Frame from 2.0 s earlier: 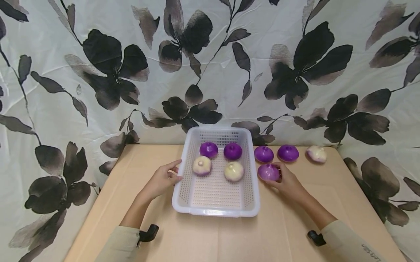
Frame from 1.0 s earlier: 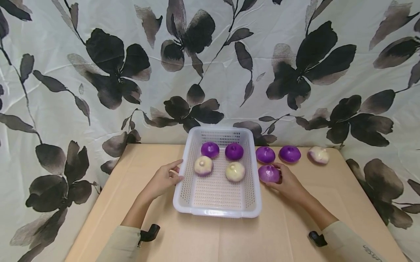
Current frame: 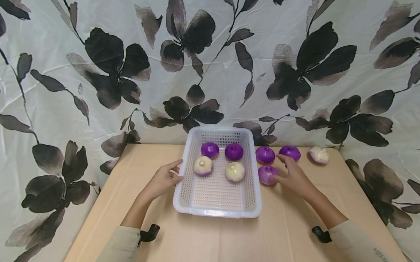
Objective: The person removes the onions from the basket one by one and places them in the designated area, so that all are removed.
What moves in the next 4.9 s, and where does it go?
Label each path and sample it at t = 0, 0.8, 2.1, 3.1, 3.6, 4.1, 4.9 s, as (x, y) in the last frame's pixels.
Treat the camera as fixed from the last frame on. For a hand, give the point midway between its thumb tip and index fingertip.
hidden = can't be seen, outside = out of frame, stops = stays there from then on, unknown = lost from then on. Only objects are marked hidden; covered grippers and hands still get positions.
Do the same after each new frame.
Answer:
cream white onion: (235, 172) (235, 172) (234, 173) (234, 175) (233, 176) (233, 172) (258, 163)
right hand: (274, 166) (246, 155) (222, 172) (226, 178) (225, 180) (225, 176) (252, 164)

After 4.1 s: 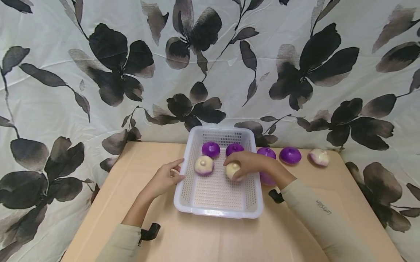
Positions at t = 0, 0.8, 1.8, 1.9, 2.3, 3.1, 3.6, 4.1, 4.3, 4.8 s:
cream white onion: (235, 170) (260, 162) (298, 171) (299, 171) (301, 175) (297, 175) stops
right hand: (227, 173) (255, 162) (293, 168) (295, 169) (297, 171) (295, 171) (295, 171) (295, 171) (296, 170) (298, 166)

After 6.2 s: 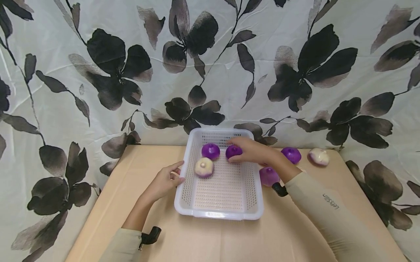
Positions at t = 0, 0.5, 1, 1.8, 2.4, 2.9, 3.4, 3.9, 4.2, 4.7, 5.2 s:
white onion with purple base: (204, 167) (204, 167) (204, 167) (203, 170) (204, 170) (207, 166) (217, 162) (244, 161) (265, 160) (296, 160) (320, 161)
right hand: (226, 153) (206, 160) (200, 167) (198, 170) (199, 171) (202, 167) (212, 163) (240, 161) (261, 160) (293, 159) (319, 159)

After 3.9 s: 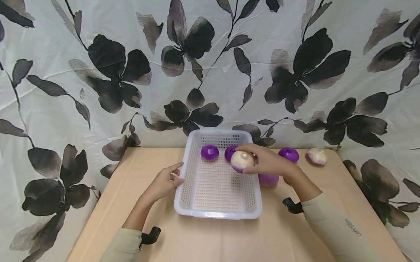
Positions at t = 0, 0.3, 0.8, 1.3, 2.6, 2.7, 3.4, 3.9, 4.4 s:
white onion with purple base: (242, 162) (262, 160) (294, 160) (317, 160) (329, 174) (328, 174) hidden hidden (325, 178)
right hand: (238, 161) (259, 160) (291, 159) (316, 159) (330, 172) (330, 171) unknown

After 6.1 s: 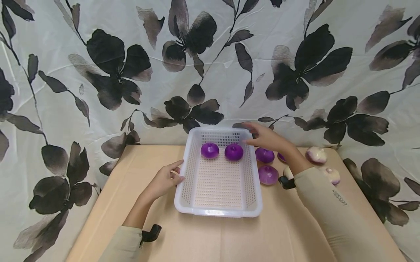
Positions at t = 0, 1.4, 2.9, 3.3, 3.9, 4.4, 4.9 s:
dark purple onion: (209, 151) (209, 151) (204, 151) (206, 146) (214, 134) (228, 138) (250, 153)
right hand: (243, 132) (208, 145) (200, 150) (202, 146) (208, 133) (222, 137) (244, 153)

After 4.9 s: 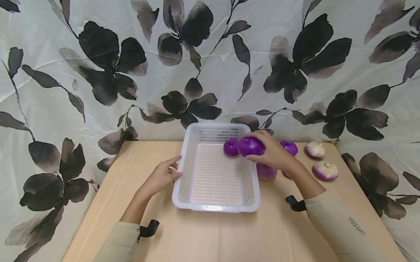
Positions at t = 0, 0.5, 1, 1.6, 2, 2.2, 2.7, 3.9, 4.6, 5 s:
dark purple onion: (251, 147) (269, 165) (277, 185) (273, 199) stops
right hand: (244, 147) (265, 166) (275, 186) (271, 201) (271, 199) (272, 199) (272, 199) (277, 186) (259, 157) (241, 141)

